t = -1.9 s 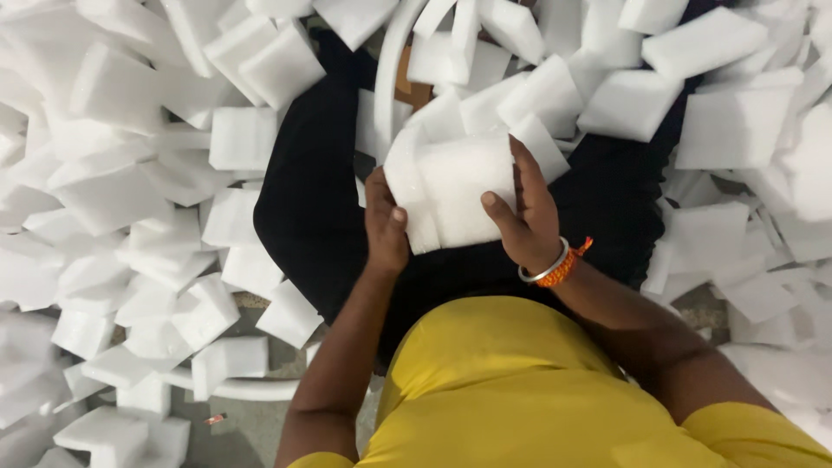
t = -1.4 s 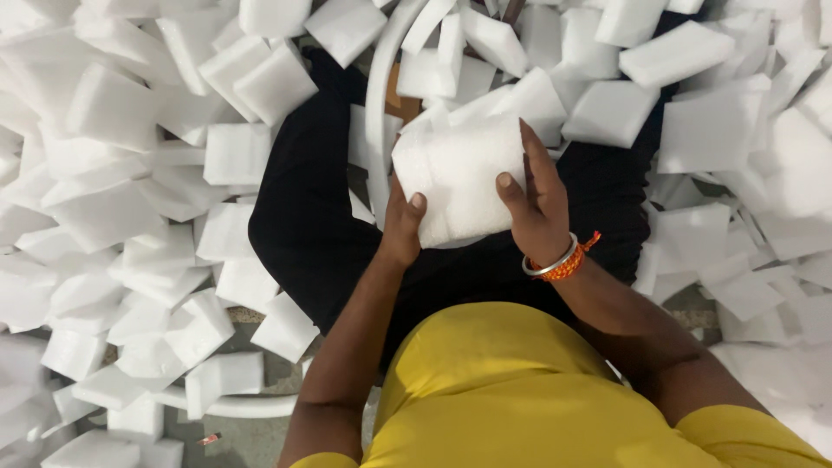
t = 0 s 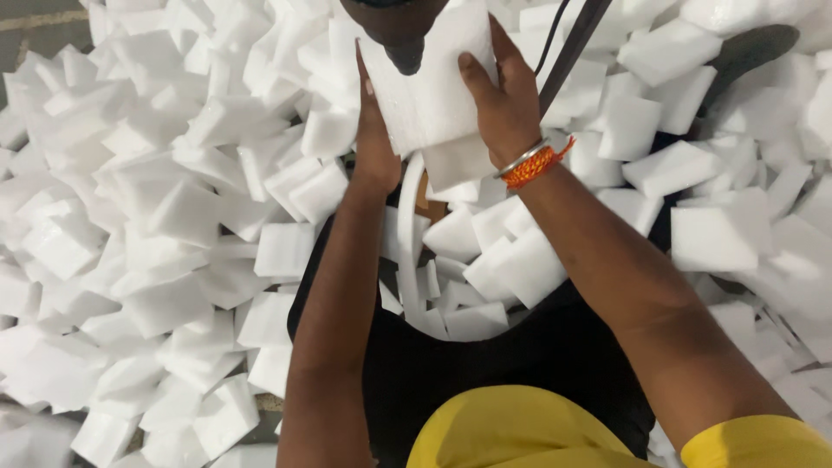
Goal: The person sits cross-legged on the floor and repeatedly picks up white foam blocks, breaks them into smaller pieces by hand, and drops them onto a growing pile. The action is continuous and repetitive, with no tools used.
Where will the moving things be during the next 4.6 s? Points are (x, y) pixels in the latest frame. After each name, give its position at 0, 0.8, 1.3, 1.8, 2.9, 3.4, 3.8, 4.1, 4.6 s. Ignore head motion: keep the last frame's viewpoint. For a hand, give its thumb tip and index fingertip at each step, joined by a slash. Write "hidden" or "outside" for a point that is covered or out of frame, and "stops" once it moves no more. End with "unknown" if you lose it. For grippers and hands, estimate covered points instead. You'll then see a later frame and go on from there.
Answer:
white foam corner piece: (429, 85) (449, 184) (452, 213) (455, 232) (455, 211) (436, 103) (430, 26) (432, 45) (449, 123)
left hand: (367, 81)/(377, 48) (400, 186)/(393, 153) (458, 304)/(395, 205) (455, 287)/(381, 199) (425, 239)/(414, 201) (388, 121)/(404, 106) (358, 22)/(366, 12) (372, 49)/(373, 19) (402, 125)/(397, 90)
right hand: (463, 59)/(478, 17) (473, 173)/(490, 130) (487, 180)/(478, 179) (498, 195)/(473, 182) (477, 209)/(496, 156) (470, 86)/(478, 44) outside (465, 13)/outside (472, 115)/(485, 83)

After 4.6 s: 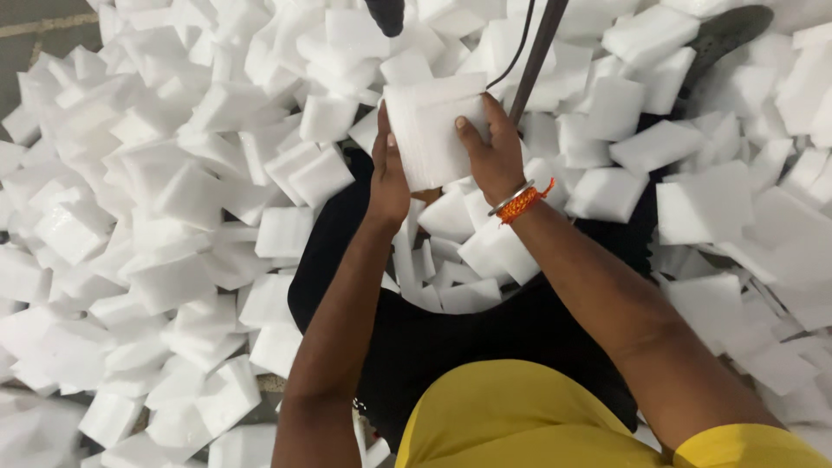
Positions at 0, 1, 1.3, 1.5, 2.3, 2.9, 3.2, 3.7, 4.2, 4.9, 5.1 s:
white foam corner piece: (437, 130) (392, 136) (395, 86) (387, 63) (393, 126) (211, 342) outside hidden hidden hidden hidden
flat white foam square: (285, 233) (285, 233) (285, 233) (285, 233) (285, 233) (285, 233) (285, 233) (285, 233) (237, 261) (444, 253) (463, 247)
left hand: (390, 132)/(386, 99) (331, 160)/(387, 132) (344, 108)/(388, 88) (334, 86)/(377, 63) (367, 166)/(380, 138) (115, 401)/(136, 374) outside (246, 307)/(213, 338) (256, 276)/(234, 274) (300, 248)/(281, 236) (176, 237)/(114, 230)
right hand: (459, 121)/(471, 92) (437, 166)/(430, 164) (449, 116)/(453, 62) (449, 51)/(459, 16) (442, 145)/(451, 107) (399, 263)/(399, 225) (421, 242)/(423, 219) (473, 261)/(474, 247) (468, 265)/(470, 254) (440, 262)/(444, 241) (454, 253)/(460, 234)

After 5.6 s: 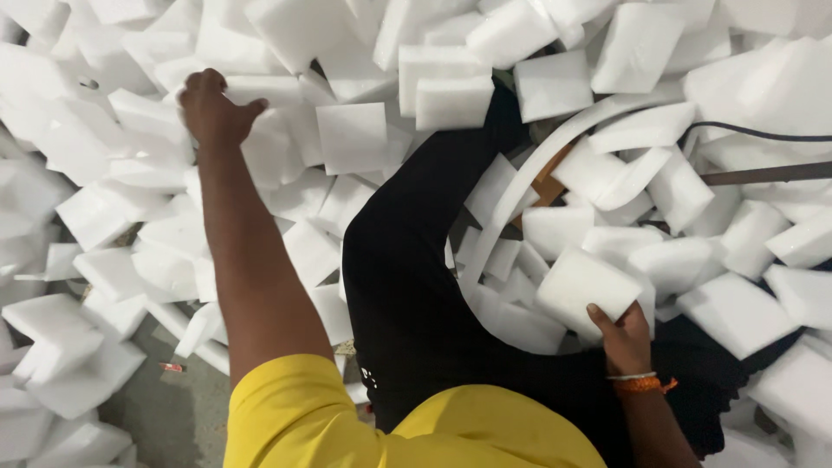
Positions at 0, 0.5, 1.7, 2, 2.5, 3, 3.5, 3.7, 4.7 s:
flat white foam square: (588, 292) (584, 300) (596, 312) (576, 344) (555, 334) (518, 285) (550, 329) (540, 322) (593, 238)
L-shaped white foam piece: hidden hidden (310, 173) (507, 229) (575, 289) (697, 348) (643, 379) (644, 376) (697, 280)
flat white foam square: hidden (332, 97) (529, 180) stops
left hand: (268, 111)/(224, 87) (334, 131)/(318, 106) (348, 207)/(310, 181) (473, 274)/(482, 253) (519, 305)/(538, 296) (531, 296)/(513, 271) (580, 367)/(569, 289) (589, 375)/(564, 295) (645, 247)/(619, 210)
right hand: (590, 307)/(602, 291) (589, 316)/(603, 297) (607, 343)/(622, 315) (608, 384)/(617, 337) (610, 369)/(606, 327) (691, 382)/(732, 366) (646, 412)/(710, 377) (650, 412)/(713, 378) (750, 312)/(762, 266)

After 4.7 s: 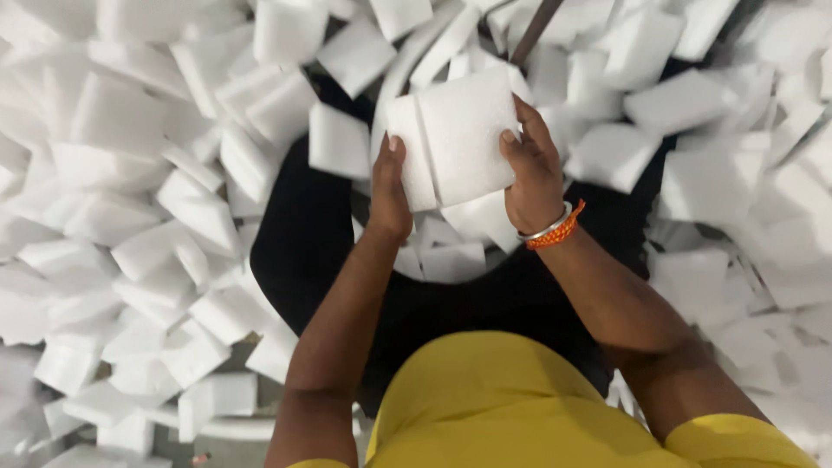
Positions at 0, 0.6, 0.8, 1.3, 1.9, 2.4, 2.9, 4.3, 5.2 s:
flat white foam square: (408, 153) outside outside (397, 24) (415, 125) (408, 110) (396, 7) (412, 95) (386, 138)
L-shaped white foam piece: (468, 137) outside outside (455, 5) (469, 110) (465, 89) outside (464, 78) (448, 137)
left hand: (398, 133)/(401, 119) outside outside (375, 0)/outside (429, 152)/(385, 65) (413, 124)/(385, 60) (387, 6)/outside (399, 94)/(385, 52) (409, 178)/(363, 118)
right hand: (506, 136)/(503, 97) outside outside (488, 2)/outside (517, 57)/(488, 53) (493, 88)/(514, 20) outside (479, 78)/(493, 26) (466, 113)/(475, 67)

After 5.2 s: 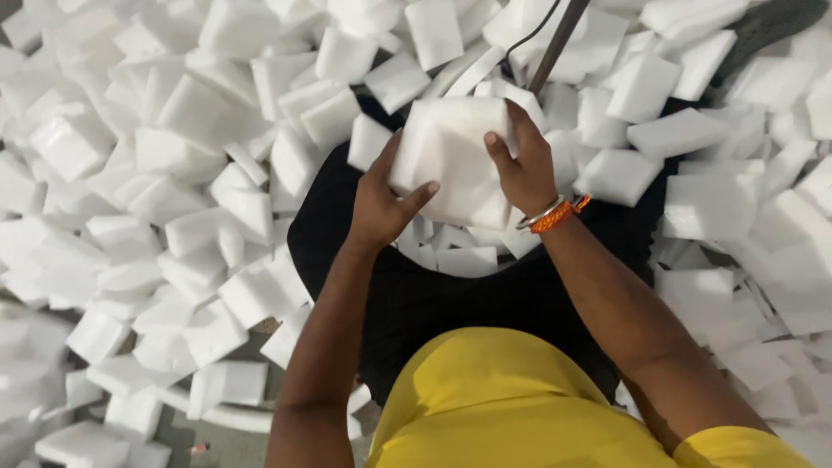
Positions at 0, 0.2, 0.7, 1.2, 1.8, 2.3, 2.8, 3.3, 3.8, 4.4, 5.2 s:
flat white foam square: (416, 156) (420, 138) (408, 17) (416, 25) (368, 111) outside hidden hidden hidden hidden hidden
L-shaped white foam piece: (471, 159) (474, 129) (474, 9) (480, 12) (424, 100) outside hidden hidden hidden hidden hidden
flat white foam square: hidden hidden hidden hidden hidden hidden (210, 222) (210, 222) (220, 214) (221, 171) (436, 240)
L-shaped white foam piece: hidden hidden hidden hidden hidden hidden (165, 247) (165, 247) (173, 245) (191, 156) (547, 175)
left hand: (433, 191)/(398, 139) (431, 154)/(396, 84) outside (399, 16)/(408, 1) (385, 126)/(357, 87) (126, 423)/(112, 439) (224, 301)/(179, 296) (222, 259)/(180, 263) (249, 224)/(186, 220) (244, 209)/(194, 193) (421, 279)/(408, 244)
right hand: (487, 137)/(498, 102) (491, 93)/(484, 77) outside (511, 17)/outside (454, 114)/(449, 56) (375, 198)/(372, 186) (461, 225)/(460, 218) (518, 240)/(518, 233) (506, 237)/(507, 232) (498, 225)/(499, 216) (538, 220)/(549, 190)

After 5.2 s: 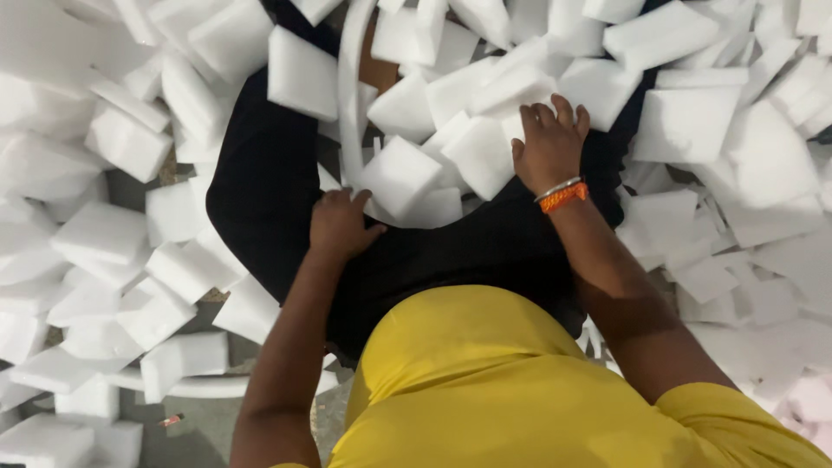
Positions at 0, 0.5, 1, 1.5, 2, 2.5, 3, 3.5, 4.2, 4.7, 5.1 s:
flat white foam square: (398, 175) (397, 166) (369, 142) (362, 153) (372, 154) (364, 132) outside outside outside (379, 19) outside
L-shaped white foam piece: (517, 83) (517, 68) (517, 68) (523, 61) (437, 134) (431, 132) outside outside outside (433, 8) outside
left hand: (386, 221)/(366, 183) (408, 180)/(342, 141) (347, 150)/(329, 130) (341, 149)/(315, 130) (380, 168)/(358, 113) (390, 145)/(352, 84) outside outside outside (413, 99)/outside (381, 21)/outside
right hand: (510, 142)/(522, 105) (500, 94)/(567, 43) (550, 72)/(546, 23) (527, 102)/(562, 35) (452, 154)/(481, 90) (454, 139)/(470, 74) outside outside outside outside outside

